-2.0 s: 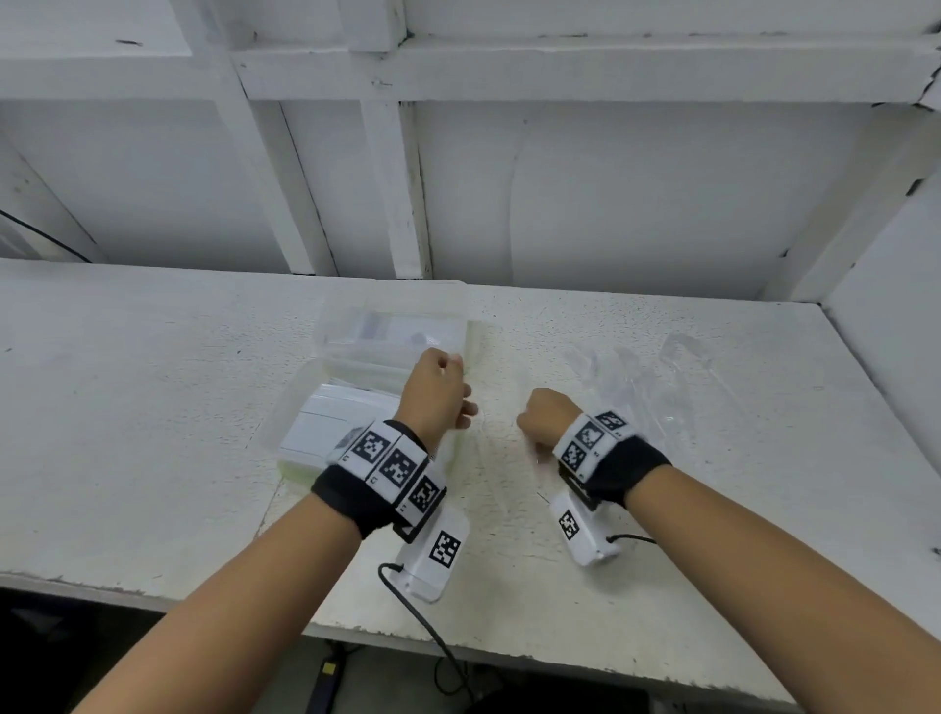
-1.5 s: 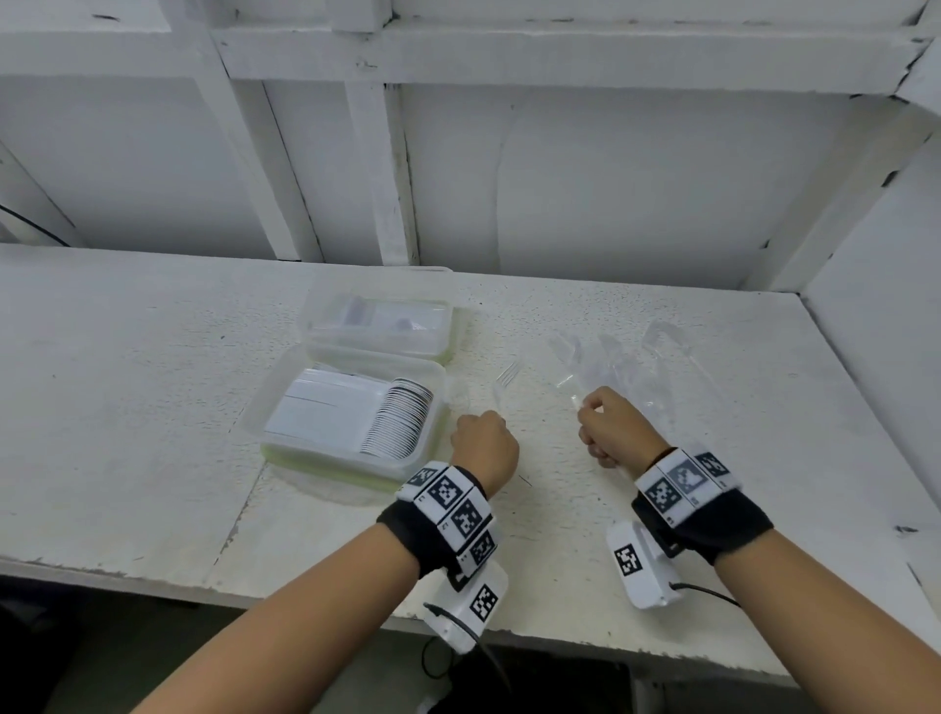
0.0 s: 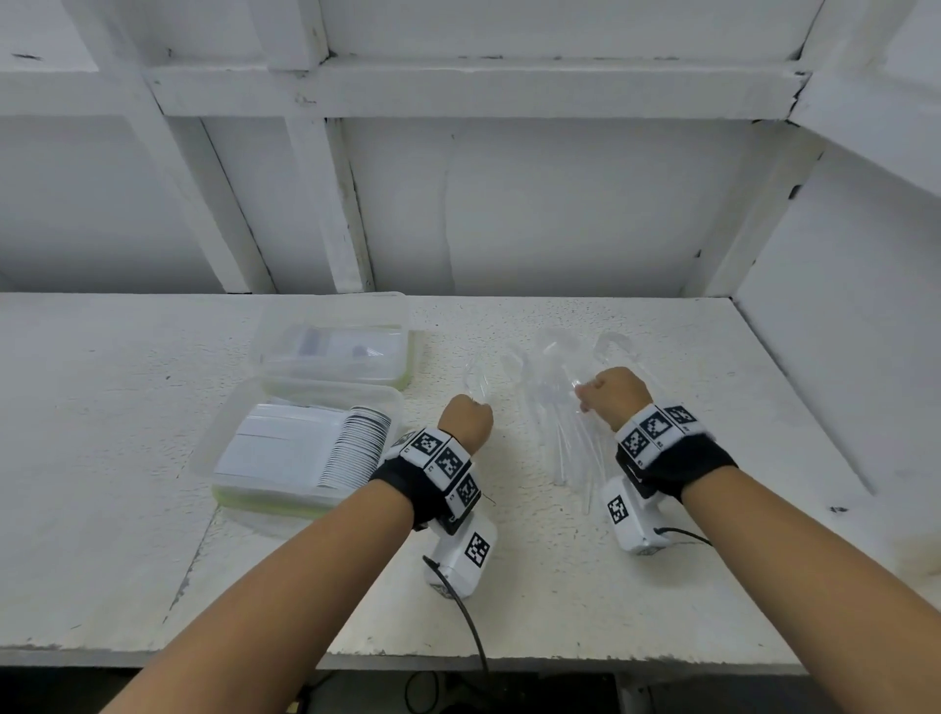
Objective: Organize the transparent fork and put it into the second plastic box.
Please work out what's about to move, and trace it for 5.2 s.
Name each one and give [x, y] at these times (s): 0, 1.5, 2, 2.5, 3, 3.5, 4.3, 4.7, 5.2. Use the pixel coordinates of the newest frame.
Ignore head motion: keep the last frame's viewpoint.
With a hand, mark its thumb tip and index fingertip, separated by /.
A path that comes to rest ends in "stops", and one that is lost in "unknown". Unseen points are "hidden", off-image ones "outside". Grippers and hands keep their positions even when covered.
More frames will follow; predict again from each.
bunch of transparent plastic forks: [476, 387] [465, 368] [498, 371] [495, 388] [501, 399] [496, 394] [491, 392] [493, 391] [485, 407]
left hand: [478, 412]/[484, 422] [471, 397]/[475, 403] [482, 394]/[483, 408] [471, 377]/[500, 412] [488, 398]/[510, 420] [469, 390]/[486, 423] [480, 405]/[494, 423] [485, 401]/[501, 404] [484, 395]/[509, 409]
right hand: [583, 388]/[585, 409] [558, 383]/[567, 391] [485, 351]/[500, 375] [490, 362]/[499, 376] [506, 356]/[512, 377] [490, 374]/[500, 378] [521, 375]/[513, 386] [508, 375]/[503, 378] [489, 381]/[499, 384]

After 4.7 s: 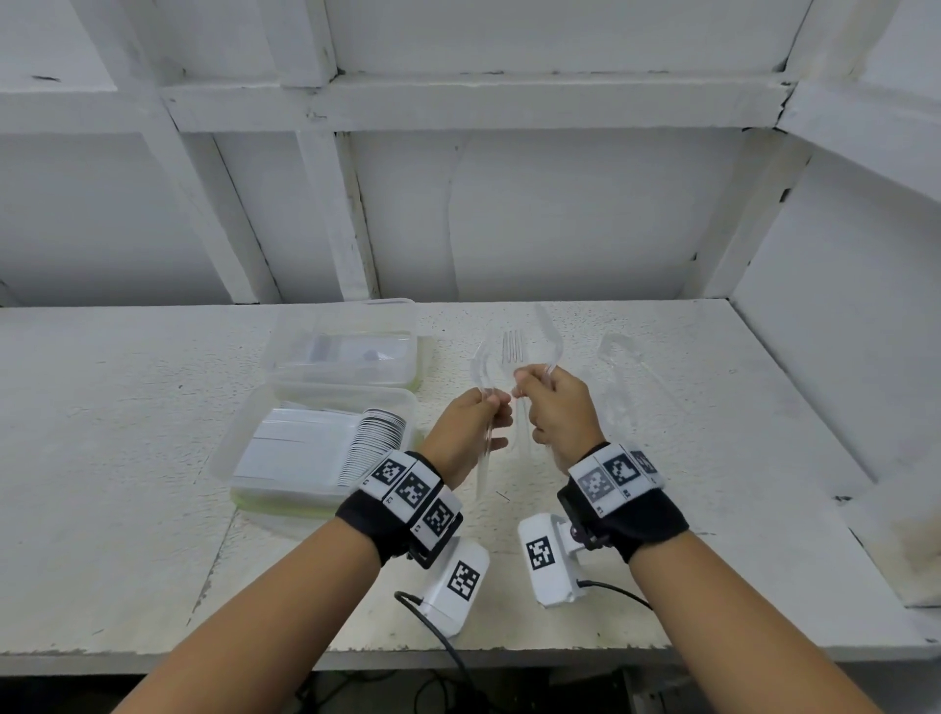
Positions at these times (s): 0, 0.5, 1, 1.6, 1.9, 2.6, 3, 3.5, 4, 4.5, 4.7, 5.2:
bunch of transparent plastic forks: [503, 392] [495, 407] [487, 415] [489, 412] [485, 409] [478, 409] [475, 411] [473, 417] [484, 409] [469, 426] [457, 438] [436, 418]
left hand: [498, 399]/[514, 402] [497, 393]/[522, 406] [497, 407]/[515, 417] [496, 397]/[516, 402] [498, 397]/[514, 407] [487, 391]/[507, 394] [478, 392]/[507, 395] [479, 394]/[505, 403] [493, 395]/[515, 404] [490, 415]/[494, 432] [481, 426]/[488, 445] [439, 431]/[418, 446]
right hand: [520, 373]/[515, 377] [502, 380]/[511, 382] [524, 371]/[530, 378] [505, 380]/[496, 382] [497, 383]/[490, 379] [487, 383]/[491, 381] [485, 387]/[483, 388] [493, 399]/[487, 385] [495, 397]/[477, 377] [488, 403]/[457, 379] [493, 420]/[468, 402] [472, 411]/[455, 391]

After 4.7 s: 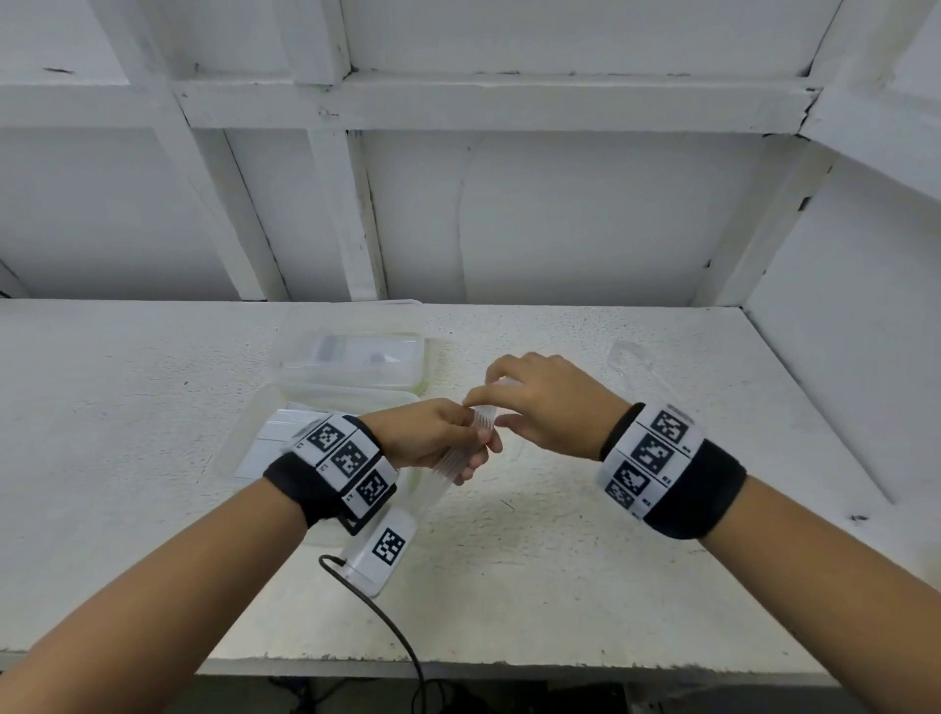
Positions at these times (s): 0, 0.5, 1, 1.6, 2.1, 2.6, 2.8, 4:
bunch of transparent plastic forks: [463, 446] [443, 426] [382, 390] [320, 339] [320, 339] [320, 339] [320, 339] hidden
left hand: [489, 434]/[496, 454] [446, 438]/[424, 454] [377, 369]/[373, 390] [275, 346]/[267, 346] [272, 352]/[276, 361] [271, 349]/[277, 356] [273, 346]/[279, 352] [543, 386]/[523, 387]
right hand: [501, 428]/[475, 409] [480, 419]/[463, 398] [421, 391]/[413, 374] [372, 332]/[376, 325] [357, 343]/[358, 338] [361, 350]/[359, 352] [368, 344]/[360, 350] [610, 417]/[596, 416]

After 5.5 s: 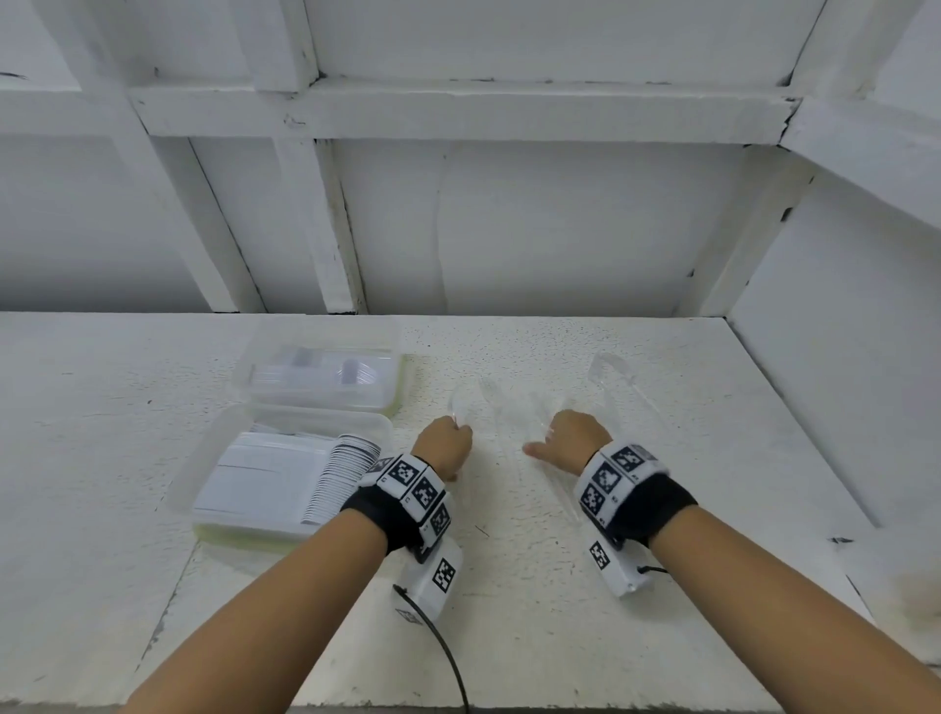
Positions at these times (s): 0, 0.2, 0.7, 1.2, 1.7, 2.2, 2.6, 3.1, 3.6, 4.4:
bunch of transparent plastic forks: [462, 417] [456, 409] [491, 393] [467, 402] [514, 393] [494, 415] [477, 417] [477, 432] [496, 434] [492, 415]
left hand: [464, 425]/[464, 440] [464, 413]/[466, 429] [510, 421]/[489, 423] [471, 429]/[460, 438] [489, 418]/[500, 408] [476, 428]/[490, 424] [462, 391]/[490, 438] [482, 414]/[509, 469] [502, 429]/[523, 444] [489, 407]/[503, 415]
right hand: [525, 445]/[554, 447] [535, 440]/[549, 446] [577, 393]/[580, 409] [538, 415]/[551, 421] [553, 347]/[550, 367] [512, 369]/[523, 385] [494, 356]/[502, 366] [483, 368]/[485, 375] [494, 358]/[502, 366] [510, 353]/[517, 355]

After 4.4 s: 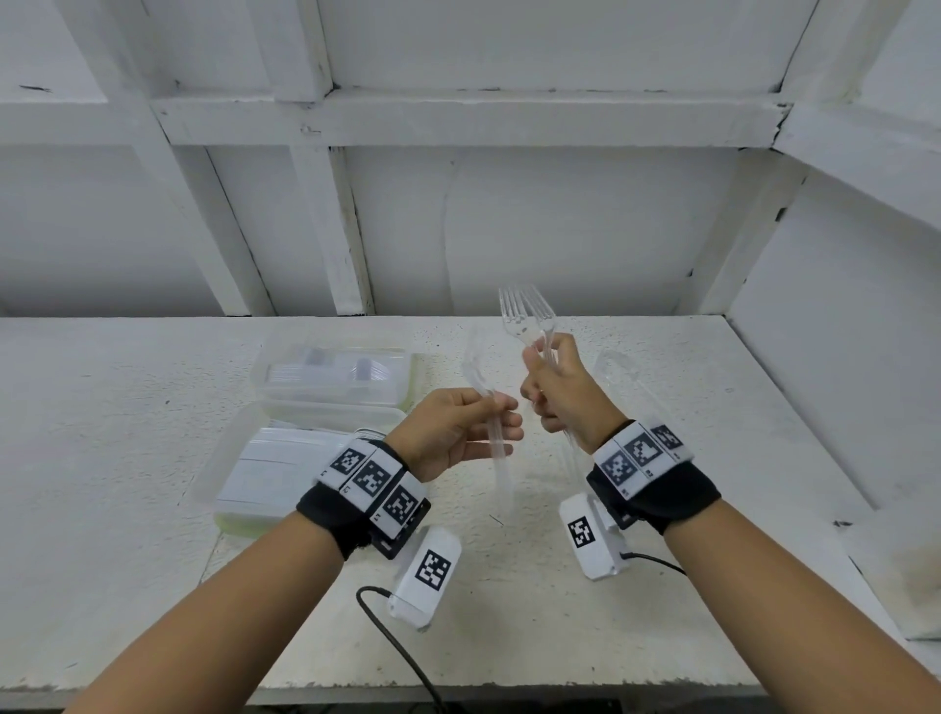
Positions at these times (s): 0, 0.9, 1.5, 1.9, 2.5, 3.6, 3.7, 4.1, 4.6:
bunch of transparent plastic forks: [507, 405] [466, 412] [470, 410] [481, 422] [479, 427] [499, 451] [494, 451] [489, 450] [459, 450]
left hand: [504, 396]/[517, 404] [434, 377]/[441, 373] [469, 391]/[480, 390] [486, 392]/[495, 387] [486, 399]/[501, 401] [505, 428]/[526, 432] [501, 426]/[525, 429] [503, 409]/[531, 424] [480, 453]/[482, 474]
right hand: [523, 346]/[529, 347] [532, 372]/[510, 367] [495, 385]/[510, 363] [502, 380]/[489, 387] [491, 385]/[469, 380] [511, 341]/[480, 328] [497, 350]/[478, 345] [501, 363]/[501, 352] [486, 411]/[473, 376]

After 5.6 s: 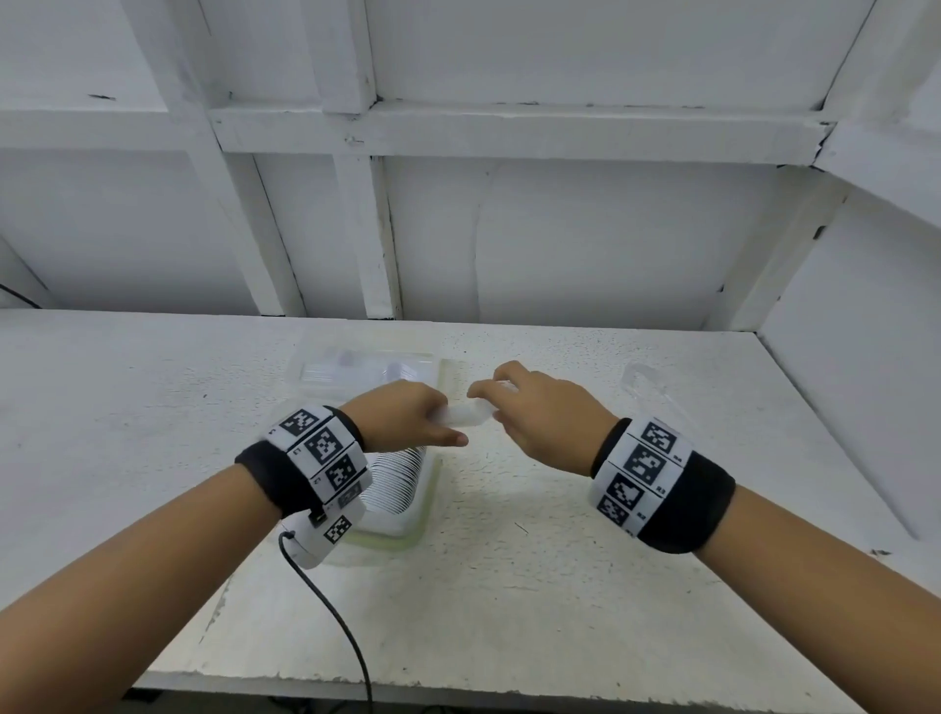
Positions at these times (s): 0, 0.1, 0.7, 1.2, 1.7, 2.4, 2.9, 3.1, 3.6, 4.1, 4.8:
bunch of transparent plastic forks: [450, 414] [440, 408] [371, 365] [355, 358] stops
left hand: [466, 434]/[426, 429] [456, 425]/[412, 417] [380, 377]/[352, 371] [297, 353]/[290, 361] [296, 371]/[297, 366] stops
right hand: [487, 409]/[467, 383] [466, 407]/[453, 380] [397, 370]/[390, 354] [376, 339]/[368, 328] [378, 358]/[372, 352] [386, 349]/[382, 355] [386, 350]/[393, 354] [388, 349]/[388, 356] [384, 350]/[388, 356] [386, 352]/[383, 357] [371, 348]/[381, 362]

